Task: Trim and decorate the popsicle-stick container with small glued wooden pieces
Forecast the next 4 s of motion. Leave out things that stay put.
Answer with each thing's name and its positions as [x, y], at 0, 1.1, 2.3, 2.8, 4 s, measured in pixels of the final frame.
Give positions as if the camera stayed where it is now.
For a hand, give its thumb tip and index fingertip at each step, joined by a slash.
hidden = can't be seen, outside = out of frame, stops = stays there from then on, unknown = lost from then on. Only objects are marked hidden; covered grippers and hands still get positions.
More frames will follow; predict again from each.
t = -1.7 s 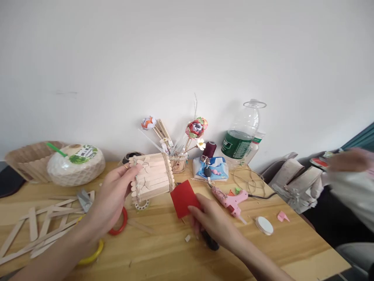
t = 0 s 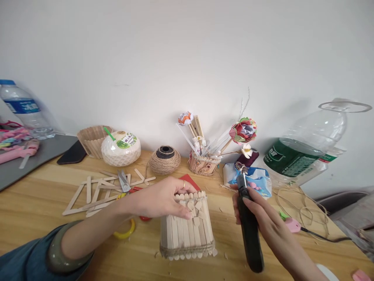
popsicle-stick container: [187, 226] [186, 212] [192, 213] [192, 212] [187, 210]
black utility knife: [249, 222] [235, 223] [241, 237] [244, 239] [247, 230]
left hand: [196, 219]/[201, 207] [194, 215]/[196, 202] [196, 219]/[188, 215] [194, 219]/[187, 215] [191, 211]/[182, 210]
right hand: [244, 195]/[230, 193] [224, 215]/[216, 217] [211, 227]/[212, 237] [217, 223]/[215, 239] [222, 215]/[215, 225]

